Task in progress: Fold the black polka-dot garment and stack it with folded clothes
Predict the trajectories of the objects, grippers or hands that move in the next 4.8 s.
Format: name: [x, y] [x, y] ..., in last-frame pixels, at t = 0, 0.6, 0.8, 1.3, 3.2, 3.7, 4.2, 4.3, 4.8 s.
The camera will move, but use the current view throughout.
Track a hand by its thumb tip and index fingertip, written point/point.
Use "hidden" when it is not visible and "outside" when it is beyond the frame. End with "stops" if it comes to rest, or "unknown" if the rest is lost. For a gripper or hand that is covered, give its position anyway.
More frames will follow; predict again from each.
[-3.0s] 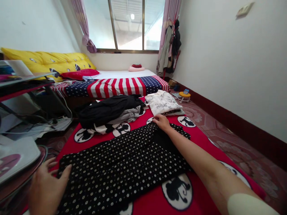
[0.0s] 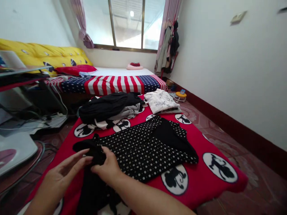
black polka-dot garment: [137, 152] [158, 144] [160, 145] [160, 144] [152, 115] [153, 129] [153, 142] [152, 142] [151, 140]
left hand: [86, 157]/[88, 152] [148, 135]/[145, 126] [159, 136]/[155, 125] [163, 136]/[158, 125] [105, 134]/[113, 130] [104, 135]/[108, 134] [125, 139]/[128, 133] [130, 139]/[132, 131] [133, 136]/[136, 131]
right hand: [89, 170]/[93, 151] [167, 129]/[165, 120] [174, 129]/[171, 122] [164, 127]/[162, 118] [170, 94]/[166, 97] unknown

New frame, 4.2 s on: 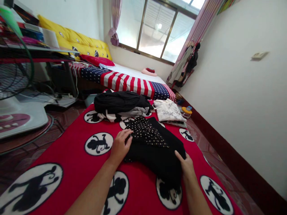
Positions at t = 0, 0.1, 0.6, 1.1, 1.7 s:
left hand: [131, 137]/[134, 132] [135, 138]/[139, 131] [138, 136]/[143, 133] [148, 149]/[148, 149] [142, 145]/[144, 137]
right hand: [177, 150]/[180, 147] [181, 148]/[190, 144] [160, 139]/[158, 141] [153, 133]/[154, 130] [162, 128]/[163, 123]

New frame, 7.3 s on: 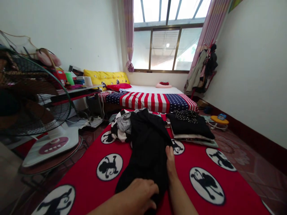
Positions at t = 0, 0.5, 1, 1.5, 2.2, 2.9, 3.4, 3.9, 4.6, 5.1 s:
plain black garment: [146, 152] [142, 160] [138, 161] [141, 171] [162, 162] [154, 163] [153, 164] [155, 169] stops
left hand: [155, 198]/[157, 191] [128, 146]/[127, 140] [129, 152]/[127, 145] [118, 146]/[126, 146] [133, 156]/[134, 150] [127, 149]/[124, 143] [130, 153]/[127, 144] [105, 145]/[99, 142] [114, 146]/[106, 140] [114, 146]/[107, 140]

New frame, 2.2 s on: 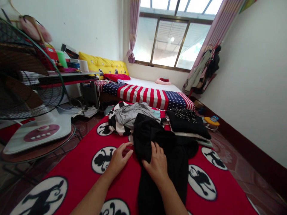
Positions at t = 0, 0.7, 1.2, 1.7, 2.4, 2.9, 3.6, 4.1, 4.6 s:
plain black garment: [161, 158] [153, 159] [152, 160] [154, 165] [151, 164] [151, 165] [151, 166] [168, 172] [184, 157]
left hand: [132, 150]/[133, 144] [126, 143]/[123, 136] [129, 147]/[126, 138] [102, 138]/[96, 134] [112, 139]/[104, 132] [112, 139]/[105, 132] [116, 150]/[105, 137] [120, 159]/[109, 142] unknown
right hand: [146, 159]/[151, 142] [146, 173]/[142, 173] [146, 171]/[139, 169] [192, 152]/[190, 150] [183, 149]/[182, 148] [183, 149]/[182, 148] [184, 173]/[181, 170] [215, 195]/[205, 185] [196, 121]/[189, 115]

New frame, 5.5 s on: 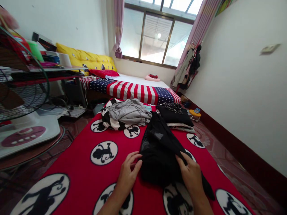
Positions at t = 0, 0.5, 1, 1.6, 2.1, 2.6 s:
plain black garment: [164, 152] [136, 147] [133, 147] [141, 164] stops
left hand: [141, 159]/[142, 156] [95, 145]/[95, 140] [118, 153]/[107, 143] [88, 145]/[85, 131] [129, 129]/[134, 126] [134, 124]/[140, 120]
right hand: [177, 153]/[175, 151] [110, 171]/[107, 161] [147, 168]/[155, 148] [204, 153]/[203, 152] [156, 141]/[154, 138] [156, 140]/[153, 140]

